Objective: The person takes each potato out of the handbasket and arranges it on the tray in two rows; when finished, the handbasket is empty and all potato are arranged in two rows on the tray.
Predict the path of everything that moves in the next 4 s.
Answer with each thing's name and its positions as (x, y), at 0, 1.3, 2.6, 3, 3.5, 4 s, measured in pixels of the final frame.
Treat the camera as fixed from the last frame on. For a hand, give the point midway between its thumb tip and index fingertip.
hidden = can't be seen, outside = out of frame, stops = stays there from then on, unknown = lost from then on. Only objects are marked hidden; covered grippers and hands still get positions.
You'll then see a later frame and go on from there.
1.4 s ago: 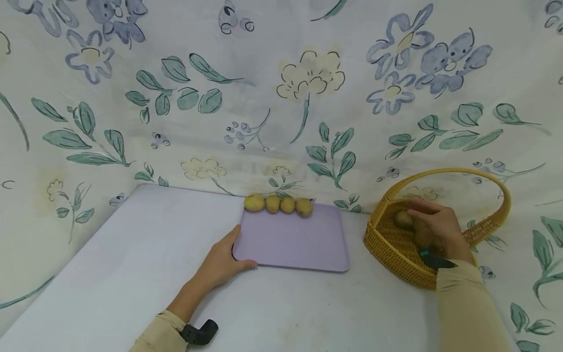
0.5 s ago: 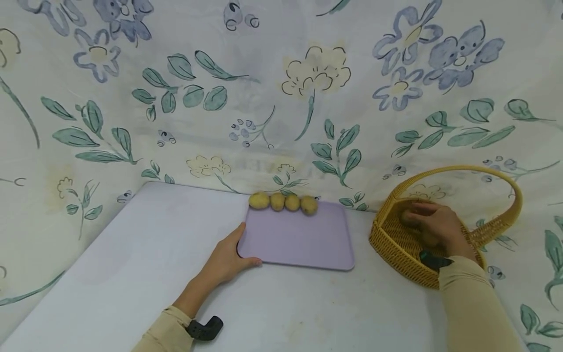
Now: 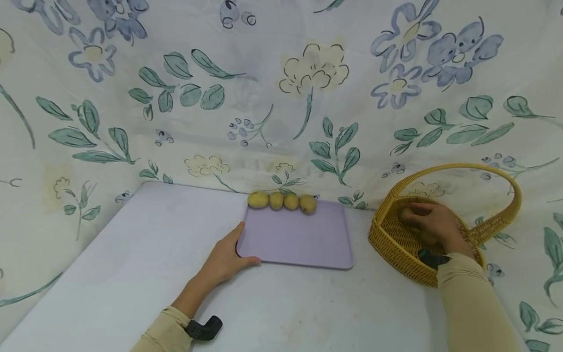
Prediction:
yellow-brown potato: (408, 216) (404, 219) (405, 212) (408, 211) (410, 213) (377, 214)
right hand: (402, 210) (395, 216) (397, 209) (402, 207) (404, 210) (370, 212)

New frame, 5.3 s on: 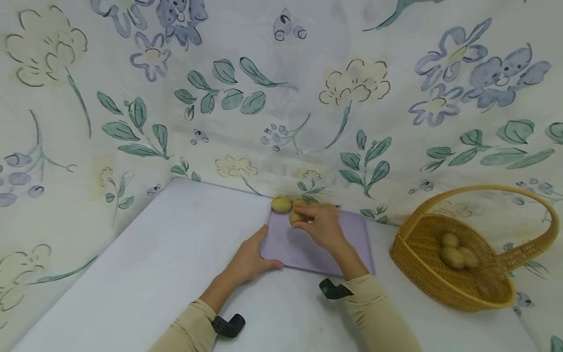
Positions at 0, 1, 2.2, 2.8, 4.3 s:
yellow-brown potato: (298, 217) (281, 218) stops
right hand: (287, 217) (268, 217) (263, 214) (265, 215) (274, 211)

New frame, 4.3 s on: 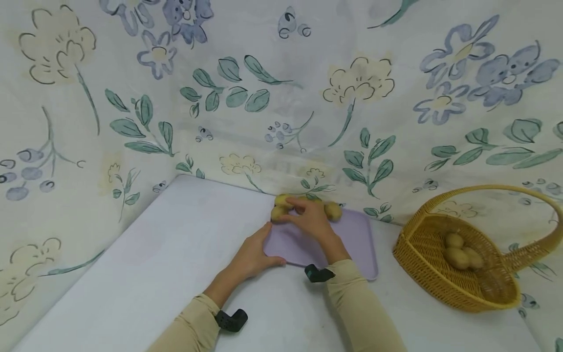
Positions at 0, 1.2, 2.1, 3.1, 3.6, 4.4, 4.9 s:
yellow-brown potato: (457, 258) (457, 258) (457, 258) (457, 258) (459, 255) (449, 255) (447, 250)
right hand: (278, 209) (408, 232) (458, 231) (452, 231) (449, 244) (438, 250) (437, 243)

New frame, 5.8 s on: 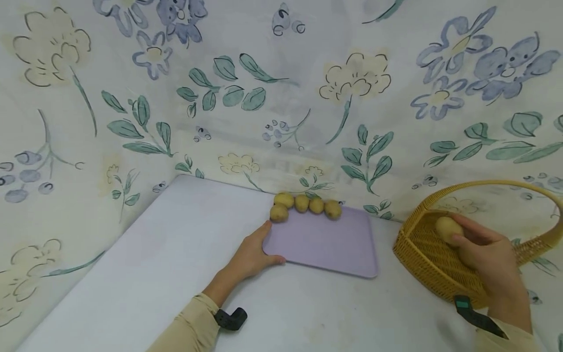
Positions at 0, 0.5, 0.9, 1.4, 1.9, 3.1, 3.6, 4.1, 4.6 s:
yellow-brown potato: (449, 230) (436, 229) (417, 229) (396, 223) (369, 219) (320, 206) (308, 206) (298, 210) (297, 214)
right hand: (448, 225) (433, 225) (415, 225) (391, 219) (364, 216) (316, 204) (304, 206) (290, 207) (288, 212)

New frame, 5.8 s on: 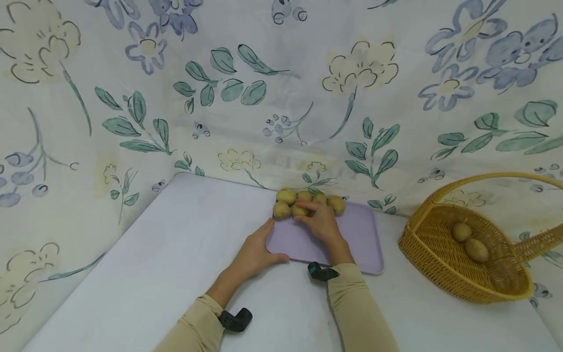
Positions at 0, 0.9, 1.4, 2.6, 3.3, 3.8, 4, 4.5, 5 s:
yellow-brown potato: (477, 250) (477, 250) (477, 250) (477, 250) (477, 250) (477, 251) (476, 251) (474, 251) (468, 236)
right hand: (289, 210) (293, 208) (329, 198) (473, 221) (470, 235) (466, 241) (465, 241) (464, 241) (470, 230)

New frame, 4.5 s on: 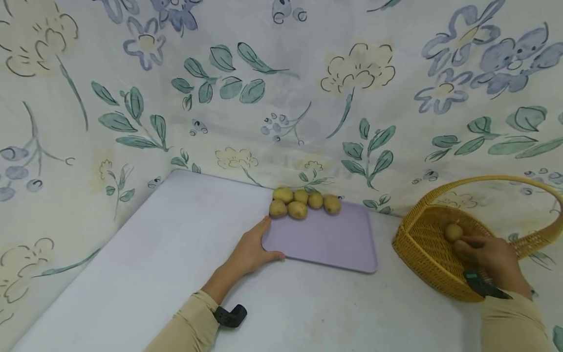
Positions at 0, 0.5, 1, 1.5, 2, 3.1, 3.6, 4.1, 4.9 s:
yellow-brown potato: (464, 250) (459, 236) (466, 228) (453, 221) (444, 218) (396, 211) (369, 207) (344, 202) (319, 199)
right hand: (455, 241) (461, 230) (465, 219) (450, 214) (443, 212) (391, 205) (365, 201) (339, 197) (315, 192)

